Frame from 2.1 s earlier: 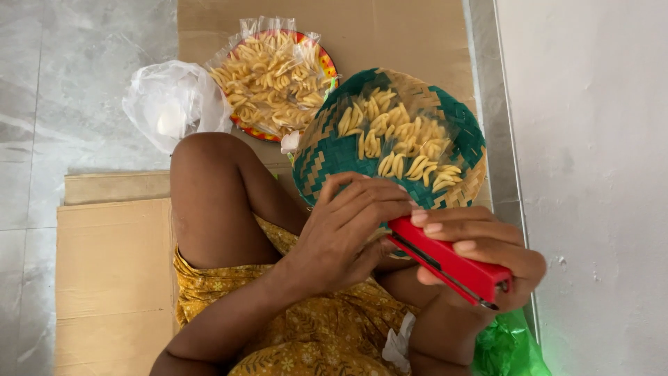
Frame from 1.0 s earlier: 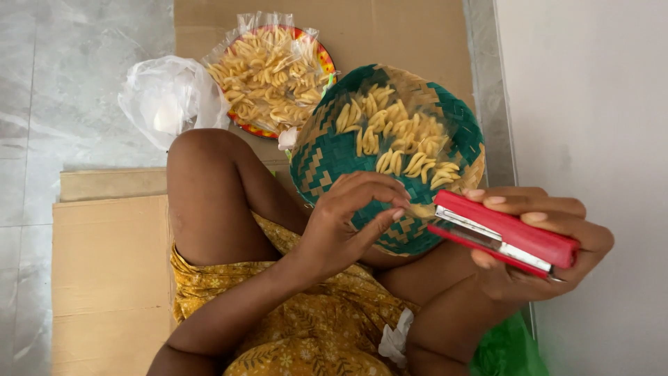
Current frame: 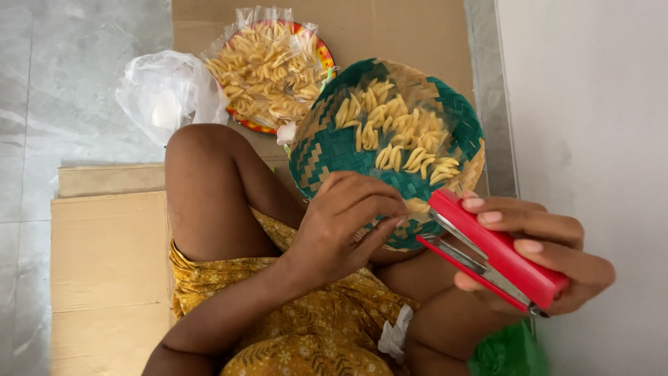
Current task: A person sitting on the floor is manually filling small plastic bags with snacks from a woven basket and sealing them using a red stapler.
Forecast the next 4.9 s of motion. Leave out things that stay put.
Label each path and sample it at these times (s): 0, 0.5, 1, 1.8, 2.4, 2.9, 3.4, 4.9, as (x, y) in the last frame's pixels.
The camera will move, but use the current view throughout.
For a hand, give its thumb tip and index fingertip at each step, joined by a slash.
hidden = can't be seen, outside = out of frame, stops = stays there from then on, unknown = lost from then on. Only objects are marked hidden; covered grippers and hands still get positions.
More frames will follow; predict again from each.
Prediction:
red stapler: (493, 253) (481, 250) (453, 245) (405, 216) (434, 196) (498, 200) (556, 183) (546, 162)
small clear snack packet: (413, 209) (406, 204) (385, 221) (375, 204) (368, 194) (346, 187) (230, 83) (296, 93)
left hand: (399, 222)/(400, 213) (402, 225)/(403, 216) (410, 242)/(412, 196) (376, 208)/(379, 180) (380, 206)/(388, 195) (363, 190)/(369, 182) (233, 79)/(240, 76) (301, 108)/(306, 100)
right hand: (457, 284)/(536, 251) (448, 275)/(518, 239) (420, 266)/(477, 231) (376, 229)/(413, 201) (405, 221)/(462, 183) (463, 227)/(549, 196) (584, 214)/(588, 195) (548, 178)/(583, 153)

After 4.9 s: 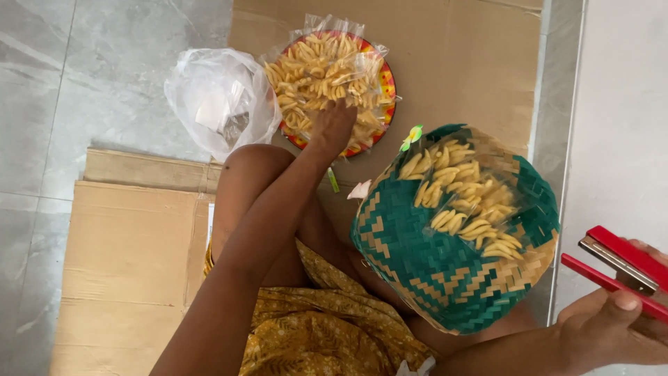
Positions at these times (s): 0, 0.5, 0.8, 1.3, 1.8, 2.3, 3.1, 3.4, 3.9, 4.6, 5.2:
red stapler: (621, 269) (645, 295) outside outside outside outside outside outside outside outside (542, 361)
small clear snack packet: (448, 221) (448, 221) (448, 221) (448, 221) (436, 219) (474, 279) (476, 347) (471, 358) (472, 369) (473, 370) (457, 312)
left hand: (342, 124)/(348, 118) (329, 121)/(342, 96) (396, 112)/(398, 106) (441, 205)/(447, 192) (425, 223)/(433, 223) (475, 282)/(472, 276) (492, 358)/(501, 347) (489, 368)/(498, 363) outside/(500, 374) outside/(501, 375) (480, 327)/(493, 293)
right hand: (623, 289)/(664, 272) (656, 333)/outside outside outside outside outside outside outside outside outside (503, 352)/(587, 358)

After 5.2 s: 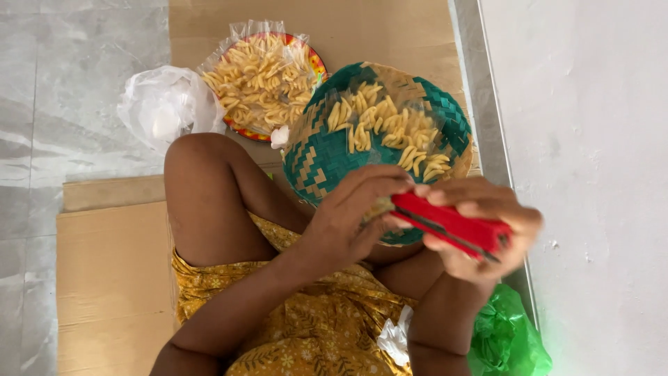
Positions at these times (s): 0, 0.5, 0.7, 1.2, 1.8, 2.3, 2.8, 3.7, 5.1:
red stapler: (451, 225) (449, 195) (460, 198) (464, 232) (457, 233) (428, 221) (401, 206) (431, 201) (533, 144)
small clear snack packet: (378, 209) (373, 191) (375, 194) (380, 208) (370, 219) (362, 211) (365, 204) (370, 193) (243, 39)
left hand: (404, 219)/(407, 186) (380, 193)/(385, 169) (382, 200)/(381, 190) (387, 215)/(390, 203) (388, 224)/(387, 210) (384, 226)/(392, 180) (378, 199)/(379, 171) (378, 201)/(381, 181) (249, 43)/(246, 38)
right hand: (425, 232)/(477, 204) (424, 204)/(466, 179) (437, 210)/(495, 180) (439, 261)/(507, 224) (432, 252)/(494, 218) (403, 238)/(452, 205) (377, 213)/(403, 191) (402, 215)/(451, 188) (562, 148)/(544, 143)

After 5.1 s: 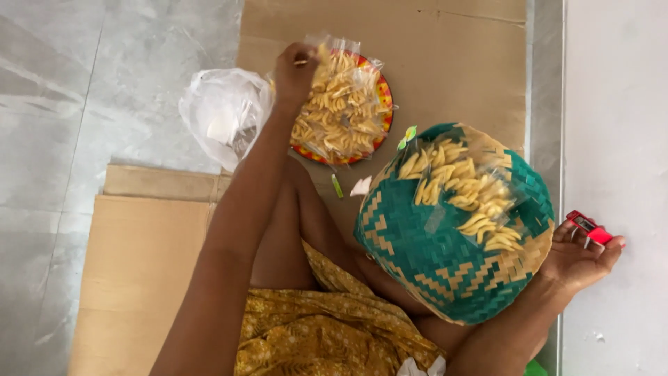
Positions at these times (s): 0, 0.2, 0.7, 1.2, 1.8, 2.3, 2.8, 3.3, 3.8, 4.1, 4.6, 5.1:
red stapler: (592, 229) (593, 227) (594, 227) (602, 226) (593, 223) (581, 220) (580, 219) (580, 219) (584, 222) (601, 223) (640, 321) outside
small clear snack packet: (319, 61) (308, 63) (311, 69) (288, 79) (283, 86) (283, 86) (283, 86) hidden hidden hidden hidden hidden
small clear snack packet: (428, 191) (428, 191) (428, 191) (428, 191) (428, 191) (428, 191) (428, 191) (428, 191) (447, 197) (482, 239) (496, 309) (495, 359)
left hand: (318, 58)/(316, 53) (299, 63)/(301, 57) (304, 76)/(311, 75) (303, 86)/(313, 88) (309, 87)/(315, 70) (415, 123)/(423, 114) (434, 181)/(431, 177) (421, 177)/(435, 168) (437, 186)/(429, 185) (464, 210)/(471, 214) (482, 297)/(493, 264) (484, 336)/(493, 323)
right hand: (626, 244)/(604, 230) (625, 243)/(602, 229) (626, 241)/(602, 227) (636, 241)/(611, 225) (626, 234)/(604, 222) (611, 232)/(596, 221) (617, 234)/(589, 225) (617, 233)/(588, 228) (621, 237)/(591, 229) (644, 241)/(615, 226) (646, 347)/outside outside

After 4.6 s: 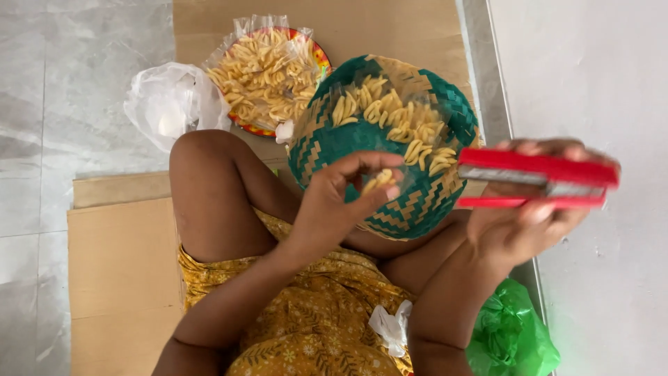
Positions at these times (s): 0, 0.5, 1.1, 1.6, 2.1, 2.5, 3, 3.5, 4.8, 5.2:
red stapler: (534, 180) (480, 235) (474, 246) (458, 246) (432, 243) (454, 226) (461, 229) (452, 235) (425, 217) (440, 203)
small clear snack packet: (381, 184) (368, 211) (366, 221) (374, 221) (372, 212) (371, 205) (372, 210) (378, 216) hidden (378, 198)
left hand: (394, 194)/(400, 164) (392, 221)/(390, 202) (393, 232)/(396, 213) (404, 248)/(411, 191) (384, 230)/(391, 200) (384, 221)/(387, 187) (387, 222)/(389, 200) (384, 224)/(388, 205) (385, 223)/(386, 186) (381, 212)/(386, 187)
right hand: (542, 200)/(601, 152) (449, 262)/(531, 229) (438, 265)/(521, 241) (426, 261)/(497, 235) (403, 254)/(462, 227) (430, 238)/(491, 209) (435, 262)/(507, 220) (422, 257)/(491, 228) (396, 227)/(450, 197) (414, 227)/(470, 189)

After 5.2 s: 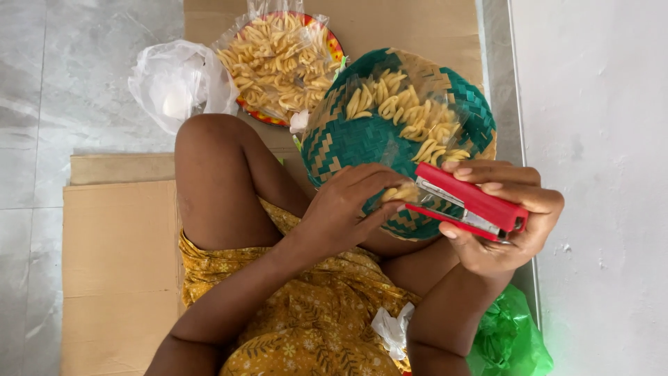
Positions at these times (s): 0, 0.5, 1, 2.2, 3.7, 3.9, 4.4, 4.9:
red stapler: (468, 203) (595, 169) (545, 155) (541, 151) (540, 146) (553, 145) (546, 224) (515, 265)
small clear snack packet: (400, 193) (331, 119) (238, 36) (249, 41) hidden hidden hidden hidden
small clear snack packet: (429, 153) (429, 153) (429, 153) (429, 153) (431, 157) (414, 176) (400, 203) (395, 219)
left hand: (398, 208)/(406, 183) (343, 135)/(338, 96) (244, 38)/(246, 36) (255, 51)/(265, 37) (435, 148)/(433, 144) (425, 159)/(430, 145) (420, 218)/(428, 178) (416, 233)/(418, 215)
right hand: (438, 225)/(501, 190) (619, 194)/(636, 151) (574, 162)/(553, 158) (570, 155)/(548, 150) (573, 152)/(547, 155) (591, 150)/(566, 147) (540, 254)/(623, 214) (481, 295)/(579, 268)

